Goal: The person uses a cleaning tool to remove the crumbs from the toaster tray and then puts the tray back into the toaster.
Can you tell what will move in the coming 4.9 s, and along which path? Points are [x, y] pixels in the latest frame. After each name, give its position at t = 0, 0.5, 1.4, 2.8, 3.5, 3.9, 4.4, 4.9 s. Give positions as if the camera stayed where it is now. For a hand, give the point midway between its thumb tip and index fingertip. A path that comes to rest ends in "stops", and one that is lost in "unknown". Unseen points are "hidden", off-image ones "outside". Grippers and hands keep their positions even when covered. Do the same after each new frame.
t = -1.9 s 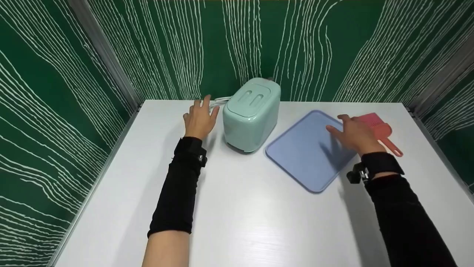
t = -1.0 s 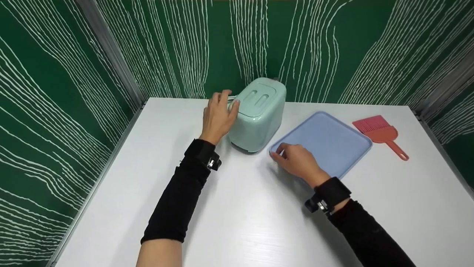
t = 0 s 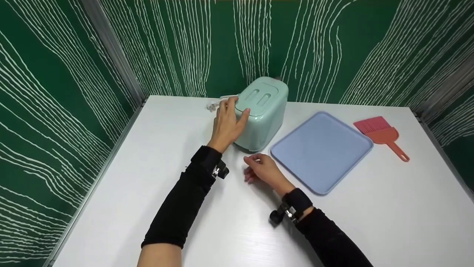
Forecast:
right hand: [254, 159] [250, 150] [249, 146] [250, 147] [247, 149] stops

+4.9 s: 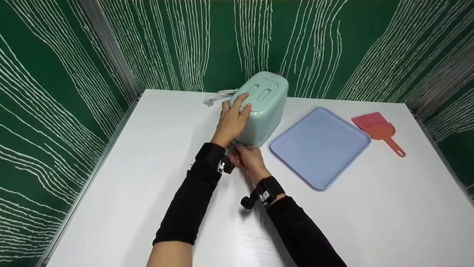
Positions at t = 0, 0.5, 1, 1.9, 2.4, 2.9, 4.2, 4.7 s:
right hand: [245, 147] [244, 148] [244, 148] [244, 151] [243, 153] [241, 156] [236, 167] [238, 170]

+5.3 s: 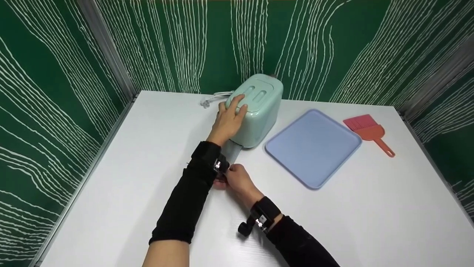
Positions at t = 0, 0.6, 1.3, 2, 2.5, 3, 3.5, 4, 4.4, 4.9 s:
metal crumb tray with gray handle: [232, 154] [231, 158] [231, 164] [238, 167] [248, 165] [258, 162] [270, 157] [277, 154] [281, 152] [286, 148]
right hand: [233, 171] [233, 175] [233, 182] [243, 183] [253, 182] [263, 179] [275, 172] [281, 170] [285, 168] [289, 163]

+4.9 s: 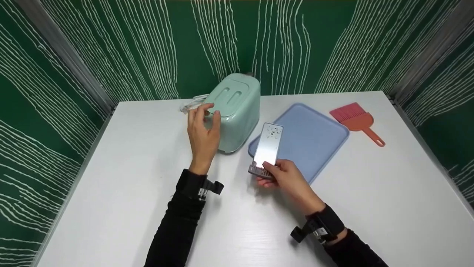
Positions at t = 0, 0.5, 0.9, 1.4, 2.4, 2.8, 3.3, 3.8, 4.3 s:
metal crumb tray with gray handle: [267, 150] [273, 144] [279, 140] [285, 137] [285, 138] [285, 139] [285, 141] stops
left hand: [226, 108] [248, 123] [269, 138] [281, 147] stops
right hand: [271, 166] [277, 159] [281, 155] [286, 151] [287, 151] [322, 135] [339, 130] [363, 123] [380, 129]

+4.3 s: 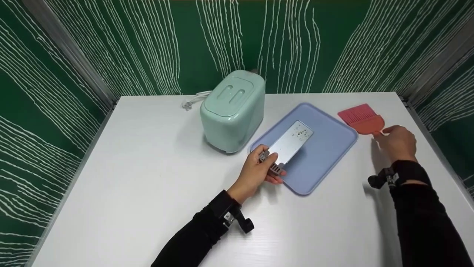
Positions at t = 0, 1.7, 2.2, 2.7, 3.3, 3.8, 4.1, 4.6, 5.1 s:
metal crumb tray with gray handle: [288, 145] [287, 145] [285, 145] [281, 142] [278, 138] stops
orange brush with pink bristles: [365, 122] hidden [359, 111] [329, 123] [316, 131] [310, 133] [304, 135] stops
left hand: [286, 153] [285, 152] [283, 151] [282, 146] [289, 136] [290, 134] [289, 133] [292, 135] [293, 136]

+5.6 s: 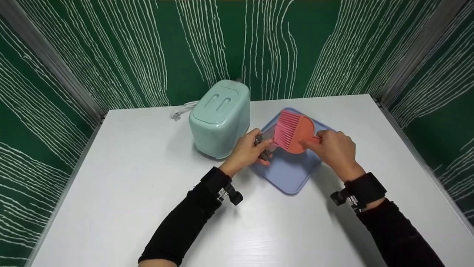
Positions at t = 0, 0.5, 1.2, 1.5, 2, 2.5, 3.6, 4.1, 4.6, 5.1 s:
orange brush with pink bristles: [296, 133] [302, 132] [308, 129] [310, 128] [317, 126] [309, 125] [289, 142] [298, 141] [307, 138] [313, 133]
right hand: [320, 145] [324, 143] [328, 137] [332, 138] [339, 136] [332, 139] [315, 152] [323, 149] [332, 147] [337, 143]

